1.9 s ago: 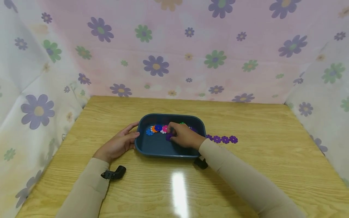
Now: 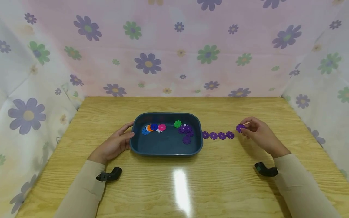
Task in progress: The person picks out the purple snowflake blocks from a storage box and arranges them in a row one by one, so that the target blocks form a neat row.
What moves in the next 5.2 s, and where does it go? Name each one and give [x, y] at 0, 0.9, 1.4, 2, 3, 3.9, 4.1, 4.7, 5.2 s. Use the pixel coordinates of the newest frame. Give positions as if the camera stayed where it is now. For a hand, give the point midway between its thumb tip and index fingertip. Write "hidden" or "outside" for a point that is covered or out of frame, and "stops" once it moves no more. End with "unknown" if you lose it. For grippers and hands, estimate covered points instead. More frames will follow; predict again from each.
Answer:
purple snowflake block: [240, 128] [239, 133] stops
purple snowflake block: [188, 129] [188, 129] [188, 129] [188, 129] hidden hidden hidden [182, 131] [181, 132]
green snowflake block: [178, 124] [178, 124] [178, 124] [178, 124] [178, 124] [174, 127] [172, 132] stops
right hand: [245, 127] [243, 133] [243, 133] [232, 122] [182, 124] [183, 130] stops

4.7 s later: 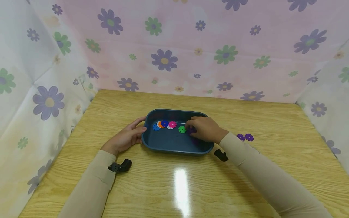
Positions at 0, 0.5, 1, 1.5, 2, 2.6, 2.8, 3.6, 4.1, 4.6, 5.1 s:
purple snowflake block: [193, 130] [192, 131] [202, 125] [235, 124] [257, 132] [259, 137] stops
right hand: [191, 134] [192, 131] [206, 122] [239, 121] [261, 127] [261, 133] [261, 133] [233, 121] [197, 127] [189, 128] [189, 129]

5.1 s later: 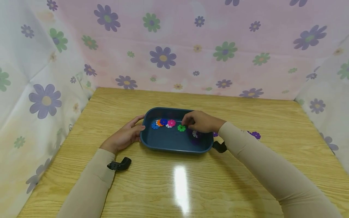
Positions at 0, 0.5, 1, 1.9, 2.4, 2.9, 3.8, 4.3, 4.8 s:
purple snowflake block: [191, 132] [191, 134] [188, 136] [186, 134] [209, 126] [251, 125] [266, 135] stops
right hand: [188, 127] [188, 134] [188, 136] [189, 133] [216, 125] [257, 124] [270, 134] [268, 133] [234, 118]

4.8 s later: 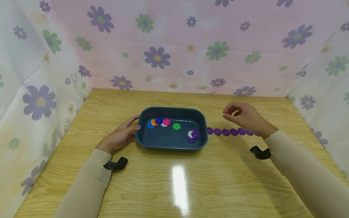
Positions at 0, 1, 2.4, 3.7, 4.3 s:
purple snowflake block: [195, 134] hidden hidden [179, 135] [205, 113]
white snowflake block: [191, 134] [191, 134] [188, 140] [185, 137] [185, 137]
right hand: [227, 115] [183, 127] [190, 145] [181, 136] [206, 112]

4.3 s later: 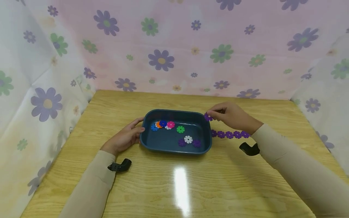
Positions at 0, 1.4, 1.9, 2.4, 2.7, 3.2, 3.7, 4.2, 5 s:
purple snowflake block: [209, 116] [271, 126] [270, 134] stops
right hand: [210, 115] [275, 126] [274, 133] [275, 134] [275, 134] [250, 116] [203, 119] [180, 134] [184, 144]

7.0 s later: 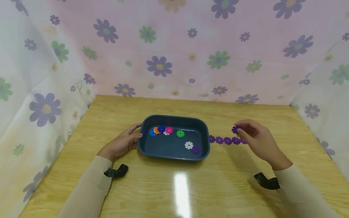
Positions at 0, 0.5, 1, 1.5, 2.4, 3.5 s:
purple snowflake block: [236, 129] [259, 125] [270, 130] [278, 137] [279, 140] [280, 142]
right hand: [240, 128] [263, 123] [275, 127] [283, 135] [283, 140] [222, 129]

